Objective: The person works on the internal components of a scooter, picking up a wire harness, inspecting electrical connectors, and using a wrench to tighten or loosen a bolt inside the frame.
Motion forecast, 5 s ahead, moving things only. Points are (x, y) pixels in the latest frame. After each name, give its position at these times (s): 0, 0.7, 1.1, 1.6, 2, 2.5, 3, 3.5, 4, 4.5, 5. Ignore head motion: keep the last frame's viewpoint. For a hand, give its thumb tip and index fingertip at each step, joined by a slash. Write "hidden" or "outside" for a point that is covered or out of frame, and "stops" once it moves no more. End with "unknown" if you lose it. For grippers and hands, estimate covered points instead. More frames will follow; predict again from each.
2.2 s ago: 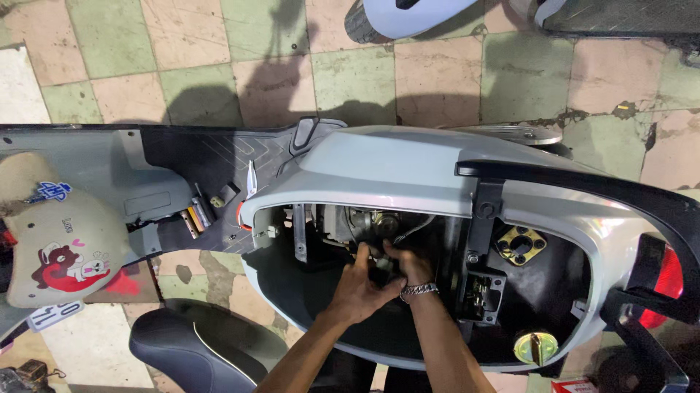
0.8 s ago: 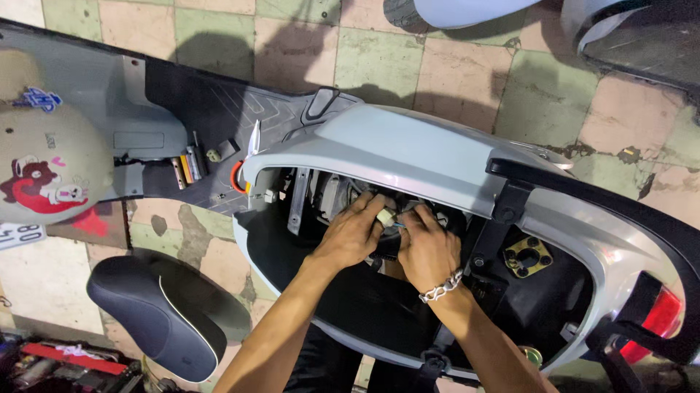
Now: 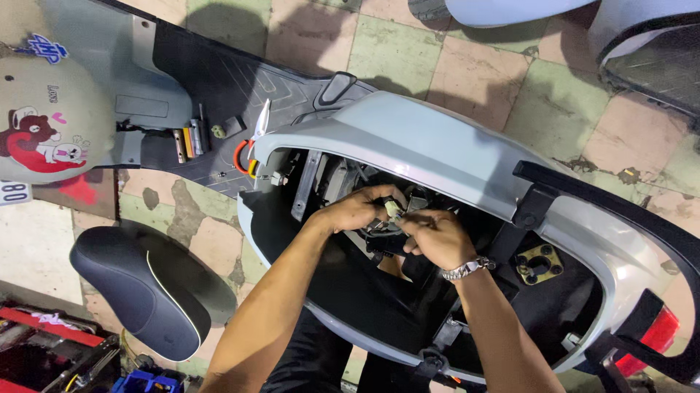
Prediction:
black module with cream socket: (388, 216) (398, 227) (397, 232) (390, 211) (392, 227) (386, 214) (391, 207) (392, 210) (386, 230) (393, 227) (399, 325)
wire harness with white plug: (400, 219) (410, 215) (415, 223) (412, 219) (407, 219) (415, 219) (419, 207) (408, 219) (404, 223) (416, 209) (411, 210)
left hand: (391, 217)/(404, 208) (402, 205)/(404, 198) (381, 204)/(381, 200) (382, 183)/(402, 194) (407, 200)/(401, 212) (386, 190)/(390, 192) (388, 205)/(398, 181) (403, 208)/(395, 181) (396, 232)/(400, 223) (409, 235)/(407, 215) (405, 321)/(401, 293)
right hand: (402, 224)/(398, 224) (406, 213)/(413, 213) (415, 229)/(414, 228) (414, 224)/(415, 238) (410, 224)/(410, 232) (410, 223)/(421, 209) (409, 212)/(398, 222) (400, 220)/(398, 216) (408, 236)/(397, 233) (413, 219)/(405, 233) (420, 182)/(430, 179)

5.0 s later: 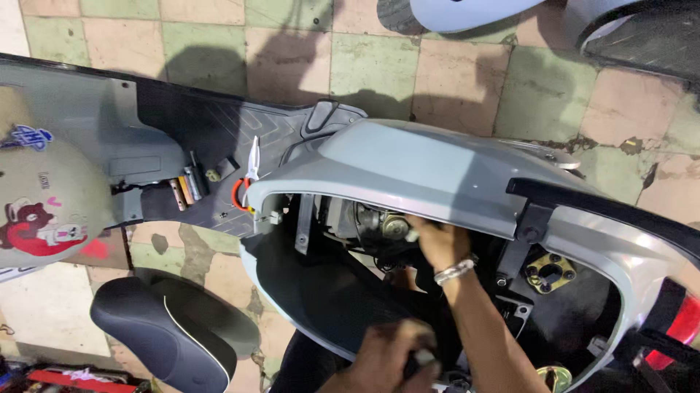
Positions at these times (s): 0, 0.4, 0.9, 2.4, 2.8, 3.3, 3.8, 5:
black module with cream socket: (418, 362) (206, 267) (254, 170) (261, 170) (261, 170) hidden hidden hidden
dark grey module with cream socket: (222, 169) (222, 169) (222, 169) (218, 179) (224, 262) (387, 262) (392, 263) (391, 250)
wire harness with white plug: (412, 234) (402, 228) (398, 234) (394, 236) (417, 250) (418, 260) (419, 263) (401, 262)
left hand: (424, 356)/(415, 327) (211, 261)/(211, 245) (265, 183)/(246, 161) (219, 180)/(206, 173) (217, 268)/(211, 241) (376, 237)/(395, 243) (385, 238)/(402, 243) (399, 237)/(388, 234)
right hand: (416, 205)/(426, 199) (394, 235)/(407, 230) (388, 238)/(397, 238) (397, 240)/(400, 240) (425, 254)/(416, 265) (426, 270)/(418, 262) (426, 272)/(418, 263) (405, 269)/(404, 267)

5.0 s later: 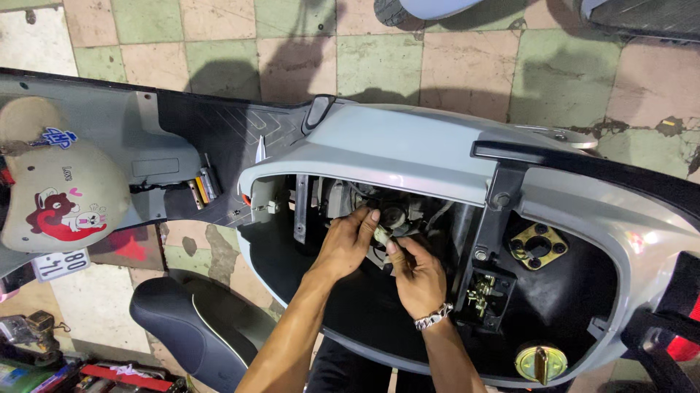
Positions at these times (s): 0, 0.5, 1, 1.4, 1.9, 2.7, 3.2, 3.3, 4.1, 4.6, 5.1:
dark grey module with cream socket: (374, 227) (375, 228) (367, 228) (361, 227) (358, 226) (362, 224) (363, 228) (363, 232) hidden hidden hidden
wire harness with white plug: (385, 239) (385, 240) (380, 233) (375, 219) (371, 220) (372, 219) (374, 222) (374, 224) hidden hidden hidden
left hand: (377, 211)/(372, 212) (377, 214)/(375, 226) (366, 209)/(370, 224) (358, 199)/(370, 215) (357, 201)/(367, 211) (358, 201)/(368, 220) (360, 206)/(369, 225) (360, 207)/(369, 230) (375, 162)/(372, 154) (339, 166)/(325, 165) (334, 155)/(331, 150)
right hand: (388, 245)/(389, 245) (387, 243)/(386, 247) (369, 246)/(383, 230) (397, 252)/(418, 238) (385, 232)/(386, 226) (381, 228)/(383, 221) (378, 232)/(382, 229) (378, 234)/(380, 230) (375, 248)/(381, 240) (365, 250)/(371, 245) (361, 245)/(365, 242)

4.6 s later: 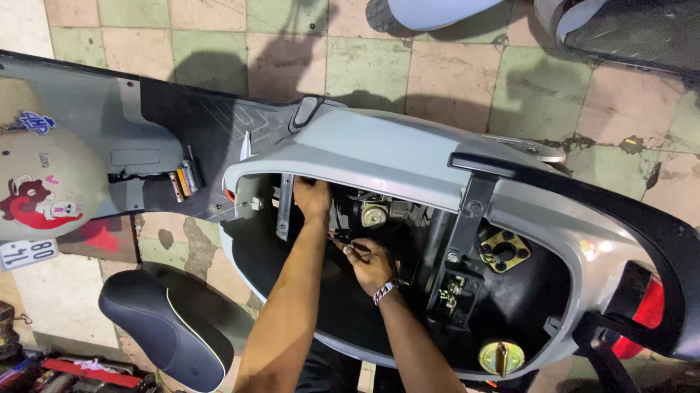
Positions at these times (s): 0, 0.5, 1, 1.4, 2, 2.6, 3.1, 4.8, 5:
left hand: (325, 167)/(311, 164) (321, 155)/(318, 150) (318, 147)/(318, 145) (316, 144)/(314, 142) (329, 146)/(322, 147) (327, 218)/(327, 208) outside outside outside
right hand: (347, 250)/(353, 244) (343, 244)/(347, 241) (351, 195)/(352, 191) (366, 166)/(355, 170) (370, 156)/(363, 147) (345, 265)/(346, 251) outside unknown

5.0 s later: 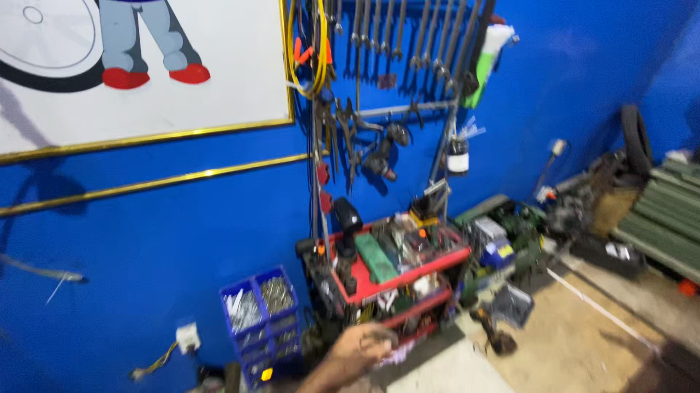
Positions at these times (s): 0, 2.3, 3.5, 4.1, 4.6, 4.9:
left hand: (387, 344)/(393, 337) outside unknown
right hand: (386, 347)/(386, 341) outside unknown

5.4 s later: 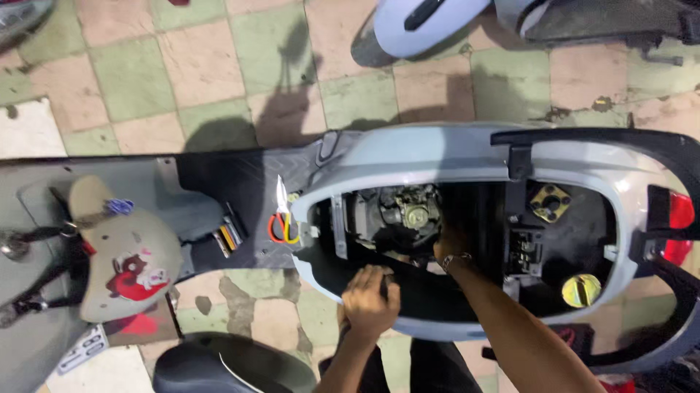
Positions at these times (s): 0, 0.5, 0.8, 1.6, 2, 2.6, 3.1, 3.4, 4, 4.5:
small silver wrench: hidden hidden hidden hidden hidden hidden hidden (336, 277) (269, 229) (271, 223)
left hand: (390, 279)/(385, 270) (392, 283)/(386, 274) (390, 283)/(385, 276) (392, 283)/(384, 273) (392, 285)/(383, 273) (393, 286)/(389, 279) (397, 283)/(390, 272) (356, 284)/(365, 281) (258, 221)/(250, 221) (411, 205)/(408, 198)
right hand: (443, 243)/(443, 210) (442, 198)/(447, 188) (440, 200)/(446, 186) (443, 236)/(440, 203) (443, 191)/(447, 189) (436, 178)/(440, 177) (433, 253)/(448, 244) (368, 306)/(363, 300) (440, 208)/(451, 197) (436, 187)/(445, 182)

